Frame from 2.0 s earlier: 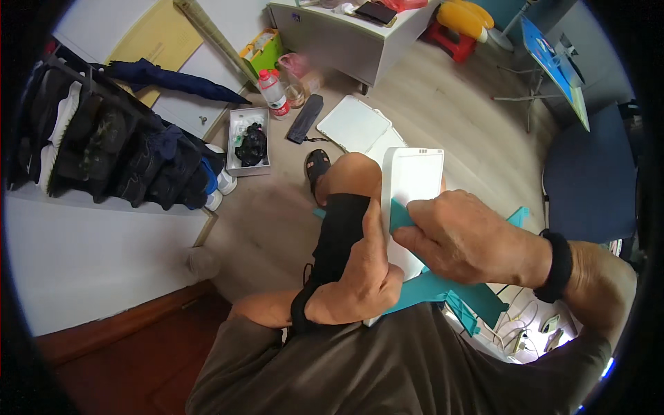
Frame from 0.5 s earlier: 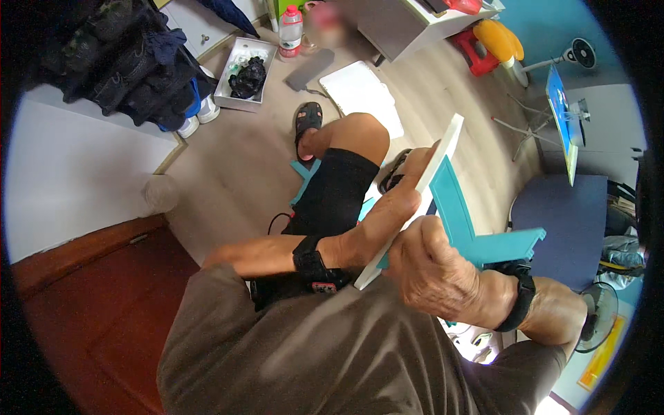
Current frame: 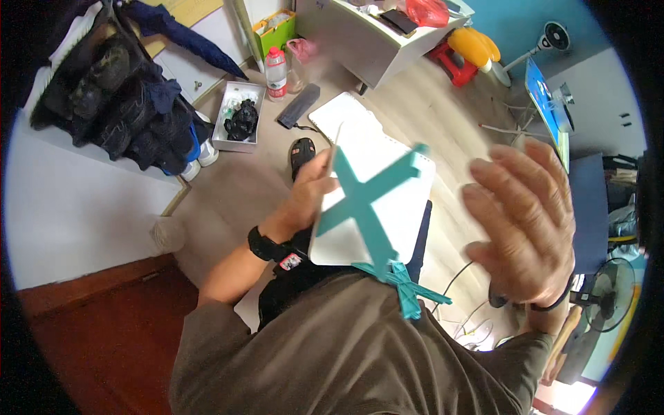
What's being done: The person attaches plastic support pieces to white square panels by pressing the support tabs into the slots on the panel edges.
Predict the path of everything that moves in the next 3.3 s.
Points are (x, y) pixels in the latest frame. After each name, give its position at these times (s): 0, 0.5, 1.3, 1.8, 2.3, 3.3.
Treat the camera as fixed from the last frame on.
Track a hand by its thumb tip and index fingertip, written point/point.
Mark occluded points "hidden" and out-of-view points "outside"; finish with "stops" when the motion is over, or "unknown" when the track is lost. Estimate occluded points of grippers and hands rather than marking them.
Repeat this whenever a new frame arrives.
white square panel: (376, 205) (352, 203) (309, 208) (299, 210) (318, 197) (392, 203)
teal X-shaped support: (358, 199) (270, 201) (215, 198) (202, 209) (218, 187) (326, 192)
teal X-shaped support: (400, 281) (349, 286) (290, 303) (286, 309) (298, 287) (394, 276)
teal X-shaped support: hidden hidden (342, 243) (358, 245) (440, 249) (415, 153)
left hand: (339, 177)/(353, 149) (306, 182)/(304, 163) (295, 184)/(280, 167) (279, 177)/(273, 167) (240, 115)/(242, 107) (390, 142)/(390, 133)
right hand: (458, 250)/(475, 190) (434, 238)/(430, 237) (351, 248)/(352, 240) (362, 252)/(362, 249) (435, 258)/(433, 257) (440, 175)/(419, 165)

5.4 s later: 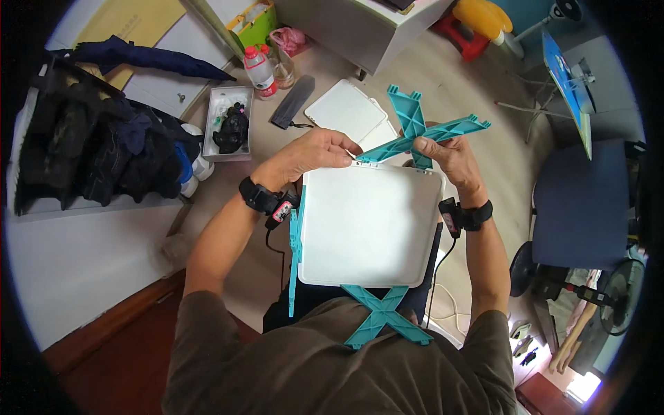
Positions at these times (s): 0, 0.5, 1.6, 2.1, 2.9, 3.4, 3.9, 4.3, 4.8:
teal X-shaped support: (296, 241) (293, 239) (294, 237) (293, 240) (284, 242) stops
teal X-shaped support: (417, 138) (414, 141) (421, 139) (421, 129) (409, 160) (407, 165) (400, 171) (399, 166) (387, 169)
left hand: (350, 159)/(358, 150) (349, 163)/(360, 156) (359, 162)/(353, 159) (356, 160)/(345, 159) (350, 161)/(351, 159) (360, 163)/(352, 164) (352, 162)/(345, 166) (355, 163)/(347, 166) (347, 160)/(343, 161)
right hand: (415, 139)/(407, 131) (414, 141)/(408, 129) (415, 163)/(414, 156) (427, 169)/(424, 164) (420, 170)/(414, 161) (419, 172)/(412, 164) (420, 177)/(410, 162) (417, 182)/(408, 164) (415, 156)/(403, 166)

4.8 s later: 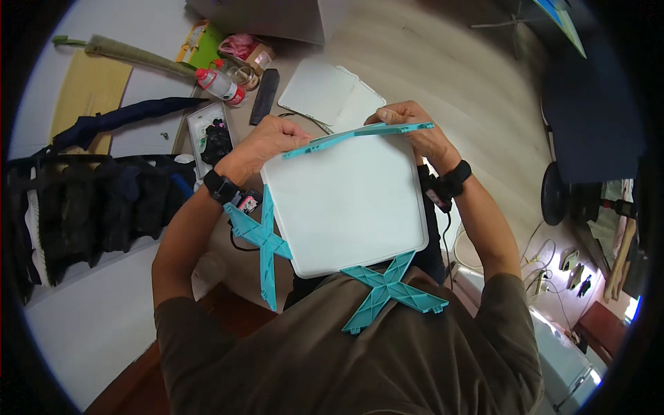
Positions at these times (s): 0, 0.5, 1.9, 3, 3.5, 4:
white square panel: (348, 202) (351, 202) (313, 201) (346, 183) hidden hidden
teal X-shaped support: (267, 241) (267, 238) (240, 258) (261, 231) hidden hidden
teal X-shaped support: (387, 286) (388, 287) (330, 307) (366, 267) hidden hidden
teal X-shaped support: (355, 134) (355, 129) (235, 137) (299, 115) hidden hidden
white square panel: hidden hidden (414, 226) (485, 137) (411, 193) (361, 229)
left hand: (311, 140)/(310, 142) (310, 143)/(305, 146) (254, 163)/(258, 155) (252, 151)/(258, 139) (203, 128)/(243, 121) (246, 174)/(267, 156)
right hand: (377, 111)/(372, 125) (385, 111)/(379, 116) (434, 236)/(441, 235) (508, 196)/(514, 182) (466, 298)/(443, 306) (416, 296)/(387, 287)

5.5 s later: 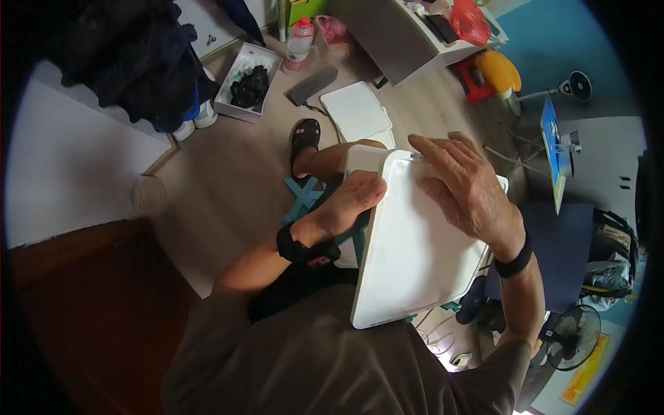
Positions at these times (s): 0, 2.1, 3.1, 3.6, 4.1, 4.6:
teal X-shaped support: (448, 306) hidden (396, 316) (375, 308) (368, 303) (383, 303)
white square panel: (420, 239) (425, 214) (404, 222) (400, 212) (398, 208) (418, 213)
left hand: (381, 180)/(403, 185) (347, 169)/(382, 179) (318, 151)/(333, 140) (316, 130)/(330, 132) (330, 134)/(327, 123) (346, 123)/(369, 134)
right hand: (424, 183)/(419, 137) (356, 298)/(348, 287) (468, 279)/(453, 261) (445, 282)/(430, 258) (435, 277)/(410, 261) (445, 287)/(428, 251)

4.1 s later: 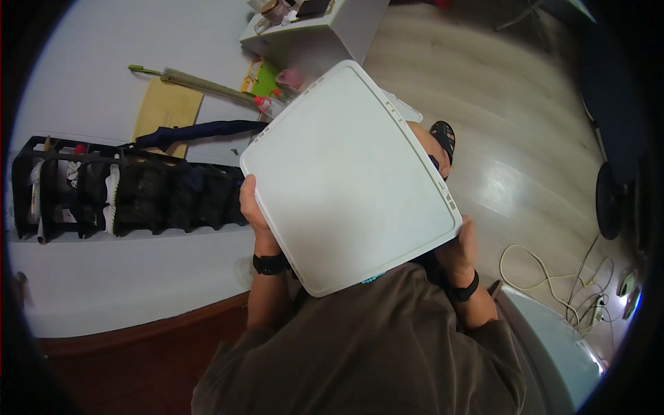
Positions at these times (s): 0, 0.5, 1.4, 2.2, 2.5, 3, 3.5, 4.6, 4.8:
white square panel: hidden hidden (426, 162) (424, 146) (405, 153) (375, 165) (348, 176) (317, 184) (315, 183)
teal X-shaped support: hidden hidden hidden hidden hidden hidden (269, 215) (253, 226) (253, 224)
teal X-shaped support: (371, 279) (370, 275) (356, 252) (350, 270) (354, 270) (434, 260) (372, 244) (350, 232) (347, 228)
teal X-shaped support: hidden hidden (382, 112) hidden hidden hidden (313, 134) (267, 179) (263, 181)
white square panel: (348, 182) (345, 177) (318, 170) (343, 174) (346, 172) (357, 142) (503, 121) (495, 152) (495, 152)
left hand: (254, 179)/(266, 168) (248, 170)/(274, 158) (238, 152)/(258, 144) (257, 157)/(264, 153) (256, 151)/(277, 149) (240, 180)/(253, 164) (214, 180)/(229, 189) (192, 218)/(206, 226) (195, 219)/(210, 225)
right hand: (457, 219)/(428, 216) (440, 230)/(413, 197) (378, 237)/(373, 201) (441, 230)/(411, 192) (445, 229)/(417, 194) (517, 159)/(486, 137) (524, 156)/(520, 152) (397, 117)/(398, 103) (398, 118)/(398, 104)

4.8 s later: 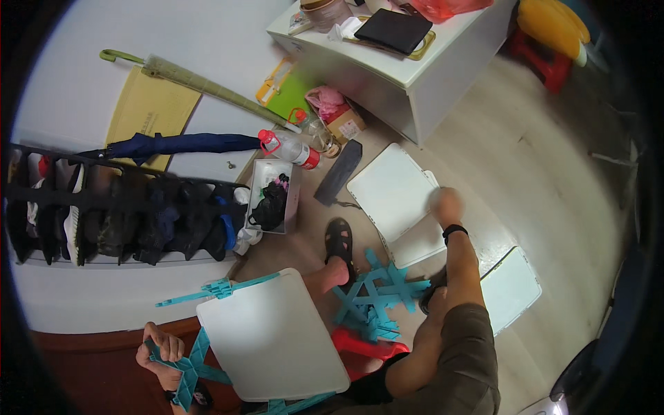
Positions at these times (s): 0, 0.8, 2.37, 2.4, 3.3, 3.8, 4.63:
white square panel: (270, 338) (267, 337) (276, 394) (273, 395) (242, 395) (225, 400) hidden
teal X-shaped support: (193, 366) (193, 366) (211, 363) (211, 363) (215, 356) (203, 369) hidden
teal X-shaped support: (278, 408) (276, 405) outside outside outside outside hidden
teal X-shaped support: (220, 289) (220, 292) (285, 325) (285, 330) hidden hidden hidden
white square panel: (392, 190) (386, 203) hidden hidden outside (172, 406) outside
left hand: (140, 341)/(155, 340) (146, 342)/(163, 341) (181, 323)/(196, 325) (183, 325)/(199, 327) (197, 344)/(198, 318) (207, 381)/(206, 367) (185, 362)/(194, 364)
right hand: (434, 205)/(443, 188) (425, 219)/(438, 201) unknown

